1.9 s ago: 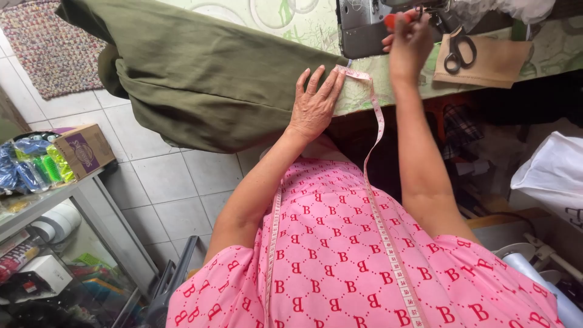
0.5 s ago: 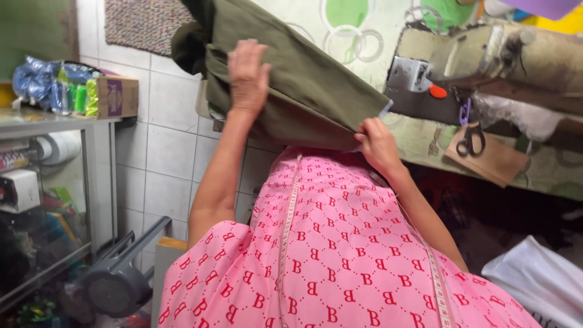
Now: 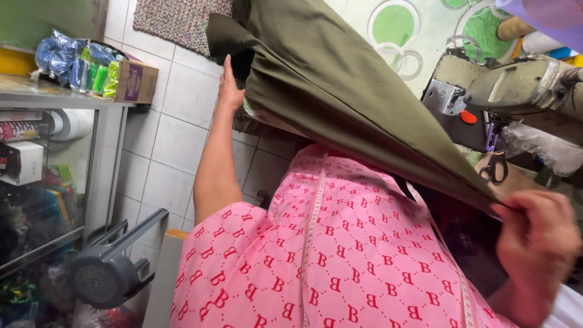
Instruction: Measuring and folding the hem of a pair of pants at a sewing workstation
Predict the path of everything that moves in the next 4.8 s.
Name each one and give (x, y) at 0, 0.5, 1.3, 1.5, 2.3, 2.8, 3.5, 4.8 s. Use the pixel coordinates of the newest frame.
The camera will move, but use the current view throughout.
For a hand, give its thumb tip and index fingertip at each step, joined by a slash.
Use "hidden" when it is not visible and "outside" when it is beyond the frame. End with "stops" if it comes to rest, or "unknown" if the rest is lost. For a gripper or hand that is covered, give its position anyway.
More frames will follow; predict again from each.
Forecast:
olive green pants: (328, 87) (341, 99) (367, 47) (360, 49) (414, 40) (405, 31) (355, 39) (367, 31)
left hand: (251, 83)/(226, 52) (236, 32)/(239, 36) outside (323, 12)/outside (400, 79)/(408, 79) (373, 164)/(401, 142) (344, 66)/(331, 56) (379, 24)/(379, 33)
right hand: (500, 198)/(509, 202) (555, 251)/(548, 259) (413, 186)/(416, 186) (413, 185)/(408, 188) (572, 227)/(577, 229) (449, 189)/(404, 173) (391, 83)/(400, 84) (392, 48)/(400, 26)

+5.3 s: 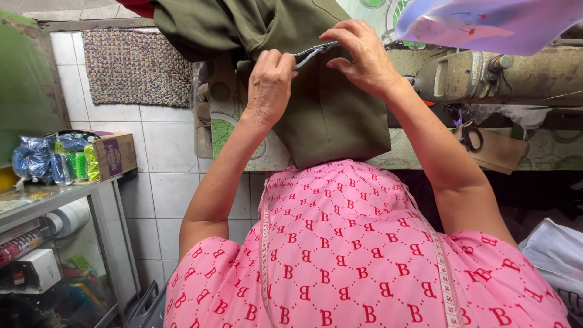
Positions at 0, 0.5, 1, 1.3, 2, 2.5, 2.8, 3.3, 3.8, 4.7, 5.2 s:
olive green pants: (296, 64) (291, 65) (288, 58) (288, 58) (286, 58) (287, 57) (286, 58) (293, 70) (297, 67) (296, 68) (305, 79)
left hand: (292, 70)/(289, 67) (321, 79)/(316, 48) (334, 89)/(330, 68) (332, 87)/(329, 83) (316, 89)/(304, 82) (307, 97)/(300, 87) (323, 108)/(319, 92) (340, 132)/(336, 133) (349, 141)/(345, 143) (353, 96)/(365, 66) (322, 96)/(335, 89)
right hand: (330, 67)/(324, 40) (335, 59)/(331, 61) (337, 65)/(334, 66) (339, 73)/(332, 68) (345, 93)/(345, 89) (346, 94)/(348, 89) (344, 98)/(346, 92) (373, 107)/(365, 112) (375, 123)/(370, 120) (358, 142)/(361, 141) (389, 197)/(389, 185)

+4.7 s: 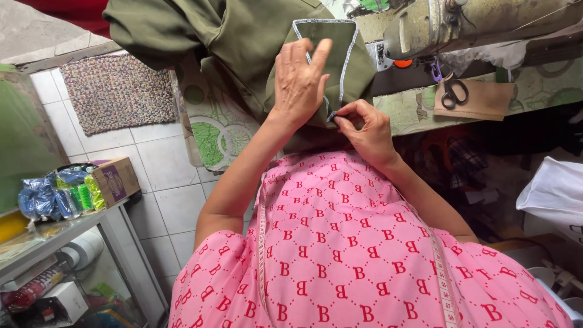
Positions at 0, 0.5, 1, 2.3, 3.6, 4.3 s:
olive green pants: (260, 59) (264, 67) (263, 90) (262, 44) (276, 68) (276, 63)
left hand: (324, 76)/(327, 42) (289, 81)/(300, 72) (267, 156)/(243, 126) (323, 39)/(315, 37) (333, 107)/(323, 93) (309, 105)/(321, 67)
right hand: (337, 121)/(340, 119) (369, 168)/(366, 156) (334, 71)/(325, 71) (272, 134)/(267, 128) (353, 103)/(346, 79) (388, 85)/(367, 75)

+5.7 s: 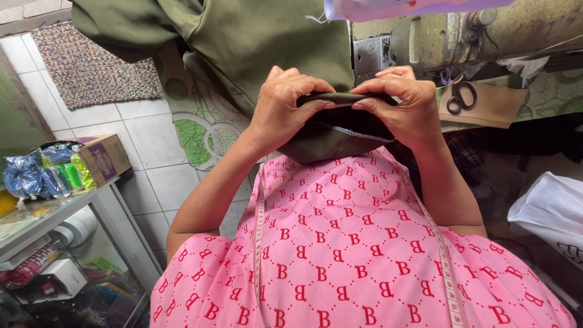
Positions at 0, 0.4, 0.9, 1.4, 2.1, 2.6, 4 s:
olive green pants: (255, 59) (255, 35) (264, 33) (251, 28) (253, 35) (251, 37) (263, 46)
left hand: (336, 104)/(333, 94) (342, 88)/(346, 79) (334, 80)/(329, 78) (336, 83)/(334, 81) (336, 102)/(339, 93) (335, 97)/(338, 89) (295, 68)/(300, 68)
right hand: (352, 104)/(357, 92) (364, 92)/(364, 82) outside outside (360, 98)/(357, 97) (353, 98)/(348, 96) (321, 152)/(311, 132)

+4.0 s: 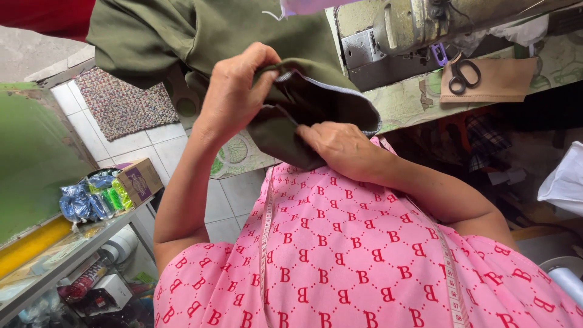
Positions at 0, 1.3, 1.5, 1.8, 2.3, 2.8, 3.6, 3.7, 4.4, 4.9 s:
olive green pants: (241, 56) (248, 79) (245, 75) (247, 73) (242, 77) (241, 80) (238, 66) (238, 62) (229, 33) (216, 30)
left hand: (270, 72)/(274, 70) (262, 131)/(258, 105) (293, 119)/(279, 94) (309, 119)/(302, 100) (292, 102)/(294, 105) (268, 109)/(262, 100) (312, 86)/(315, 82) (312, 86)/(314, 83) (310, 81)/(310, 79) (312, 86)/(310, 84)
right hand: (314, 148)/(301, 130) (367, 138)/(358, 136) (342, 112)/(339, 102) (321, 123)/(321, 94) (302, 118)/(303, 96) (315, 90)/(313, 83) (315, 85)/(317, 79) (315, 84)/(317, 79) outside outside

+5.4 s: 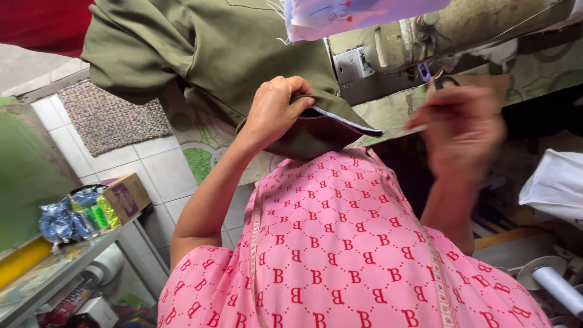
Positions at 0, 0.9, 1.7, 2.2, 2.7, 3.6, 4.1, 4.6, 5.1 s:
olive green pants: (232, 68) (223, 62) (228, 66) (227, 72) (230, 81) (246, 116) (252, 102) (256, 88) (254, 87)
left hand: (309, 101)/(310, 100) (311, 107)/(310, 104) (307, 117)/(309, 114) (311, 123)/(313, 118) (299, 116)/(306, 111) (270, 109)/(277, 111) (246, 147)/(257, 145) (261, 132)/(259, 119) (321, 100)/(325, 102)
right hand: (421, 108)/(436, 101) (326, 107)/(322, 105) (323, 107)/(321, 109) (321, 114)/(320, 116) (311, 153)/(309, 147) (301, 230)/(294, 231) (395, 134)/(392, 150) (339, 114)/(349, 101) (351, 105)/(355, 113)

